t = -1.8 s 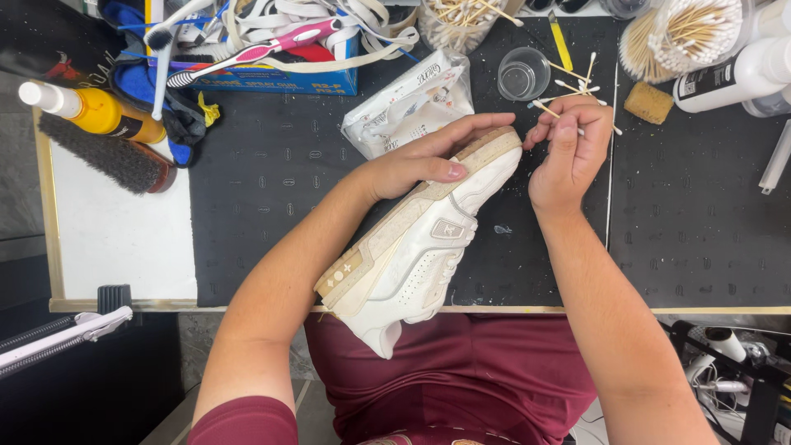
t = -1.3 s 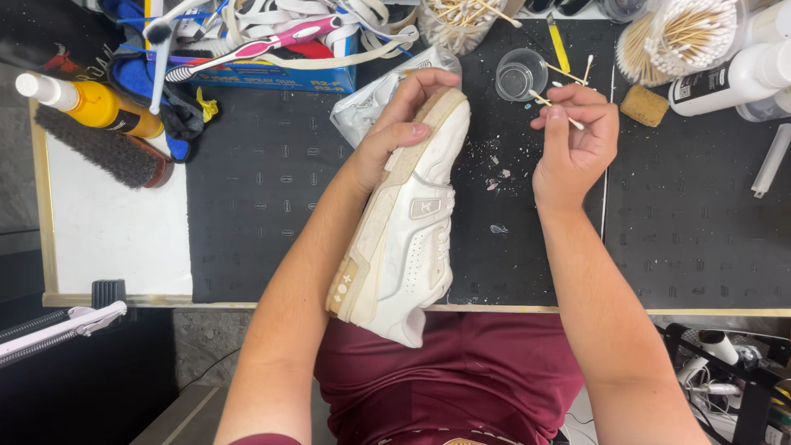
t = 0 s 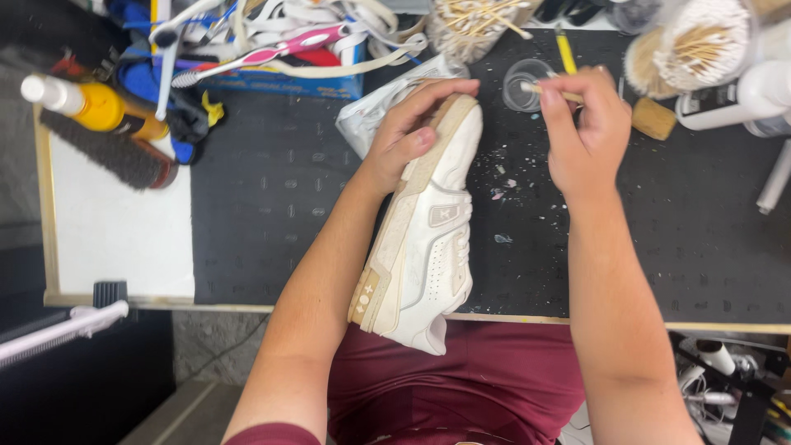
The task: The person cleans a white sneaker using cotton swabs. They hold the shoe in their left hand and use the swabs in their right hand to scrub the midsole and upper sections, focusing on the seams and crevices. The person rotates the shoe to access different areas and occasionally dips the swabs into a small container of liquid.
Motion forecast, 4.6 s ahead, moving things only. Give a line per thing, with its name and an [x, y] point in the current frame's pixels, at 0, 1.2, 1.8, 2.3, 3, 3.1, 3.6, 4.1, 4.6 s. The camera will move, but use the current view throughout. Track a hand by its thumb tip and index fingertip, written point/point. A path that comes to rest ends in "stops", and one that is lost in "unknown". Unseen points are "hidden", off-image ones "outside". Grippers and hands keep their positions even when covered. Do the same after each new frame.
wooden cotton swab: [555, 93] [475, 180] stops
right hand: [542, 98]/[542, 100] [461, 179]/[466, 173] stops

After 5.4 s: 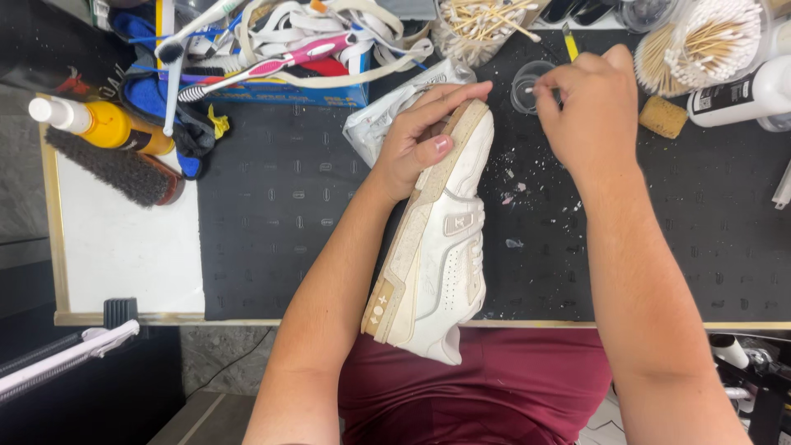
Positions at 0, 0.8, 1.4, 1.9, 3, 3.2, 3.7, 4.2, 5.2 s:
white sneaker with tan sole: [435, 235] [435, 230] [434, 231] [435, 232] [434, 230] [435, 230] [435, 230] [441, 211] [435, 213]
wooden cotton swab: [554, 88] [498, 180] [497, 183] [498, 188] [497, 179] [501, 181] [498, 182] [555, 158] [540, 205]
left hand: [447, 144]/[485, 89] [447, 144]/[482, 90] [446, 145]/[484, 88] [448, 146]/[485, 88] [447, 144]/[484, 86] [448, 143]/[482, 90] [447, 145]/[483, 87] [428, 126]/[457, 72] [420, 122]/[451, 65]
right hand: [547, 92]/[546, 94] [486, 185]/[484, 178] [476, 188]/[481, 180] [477, 189]/[481, 181] [475, 184]/[482, 178] [477, 187]/[482, 180] [474, 187]/[483, 181] [539, 154]/[544, 151] [527, 203]/[527, 198]

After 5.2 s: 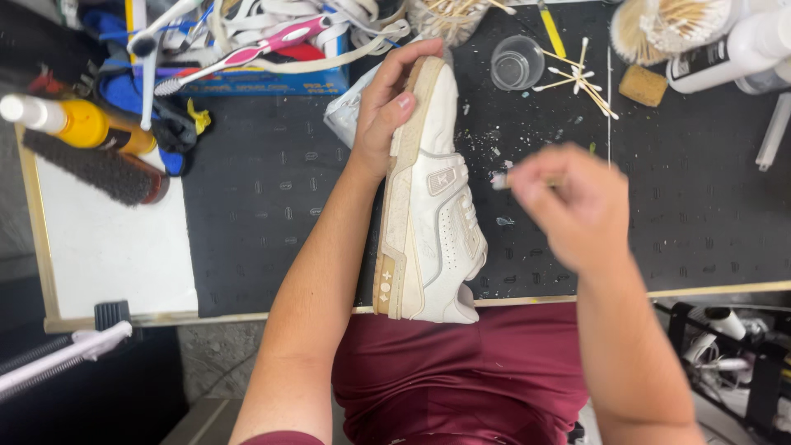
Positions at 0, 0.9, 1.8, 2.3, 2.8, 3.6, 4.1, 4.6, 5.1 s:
wooden cotton swab: [531, 180] [490, 236] [486, 227] [489, 229] [487, 233] [484, 222] [483, 203] [476, 208] [535, 141]
right hand: [519, 180]/[518, 175] [475, 238]/[477, 230] [470, 232]/[475, 228] [470, 233]/[477, 228] [464, 238]/[472, 235] [467, 228]/[474, 224] [460, 209]/[464, 204] [456, 212]/[461, 208] [526, 139]/[528, 142]

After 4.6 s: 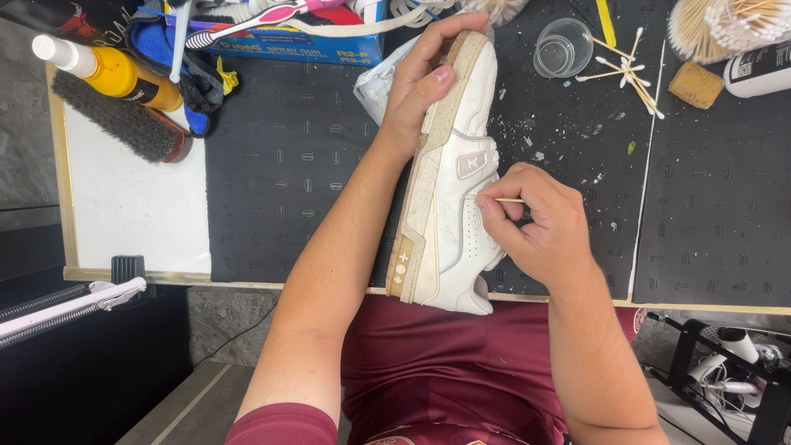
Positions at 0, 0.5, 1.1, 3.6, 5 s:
wooden cotton swab: [504, 200] [574, 136] [594, 73] hidden hidden
right hand: [482, 203]/[488, 199] [565, 133]/[566, 136] [584, 67]/[588, 71] [662, 6]/[653, 2] [604, 76]/[627, 73]

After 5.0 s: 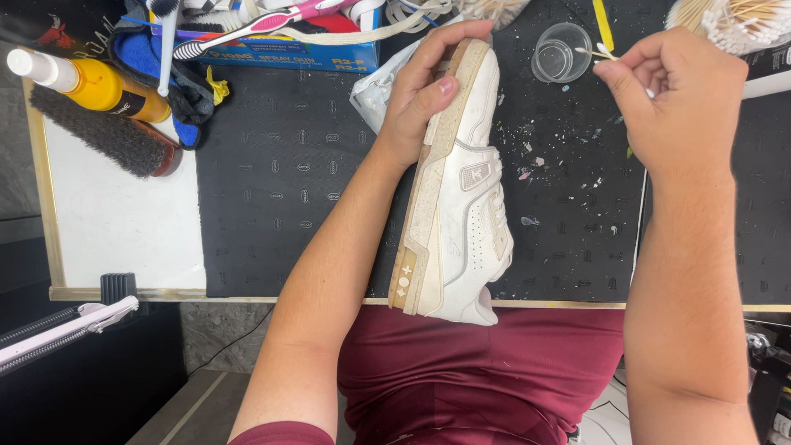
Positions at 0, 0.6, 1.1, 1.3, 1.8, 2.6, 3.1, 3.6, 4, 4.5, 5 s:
wooden cotton swab: [606, 57] [588, 61] [577, 42] [587, 37] [563, 207] [513, 169] [509, 170] [510, 197] [502, 219] [502, 230] [491, 204]
left hand: [450, 93]/[481, 36] [451, 93]/[483, 36] [454, 94]/[486, 37] [456, 94]/[487, 38] [450, 78]/[474, 40] [464, 68]/[479, 39] stops
right hand: [607, 78]/[629, 74] [582, 66]/[595, 70] [574, 51]/[579, 51] [582, 41]/[592, 46] [555, 207]/[574, 198] [497, 169]/[521, 168] [488, 175]/[520, 179] [490, 199]/[519, 201] [487, 217]/[511, 216] [488, 234]/[512, 232] [468, 198]/[503, 204]

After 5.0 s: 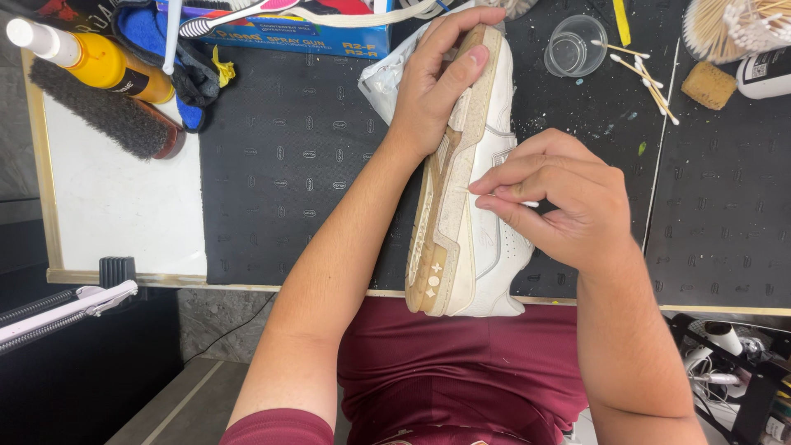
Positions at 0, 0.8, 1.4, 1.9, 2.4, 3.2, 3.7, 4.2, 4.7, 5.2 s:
wooden cotton swab: [501, 198] [531, 161] [586, 50] [504, 178] [500, 168] [493, 177] [502, 163] [488, 187] [490, 190] [518, 201]
right hand: [477, 192]/[513, 198] [511, 148]/[541, 155] [576, 51]/[592, 47] [486, 178]/[513, 177] [477, 164]/[511, 171] [475, 173]/[506, 179] [481, 158]/[511, 169] [472, 179]/[503, 185] [468, 191]/[500, 196] [501, 202]/[528, 198]

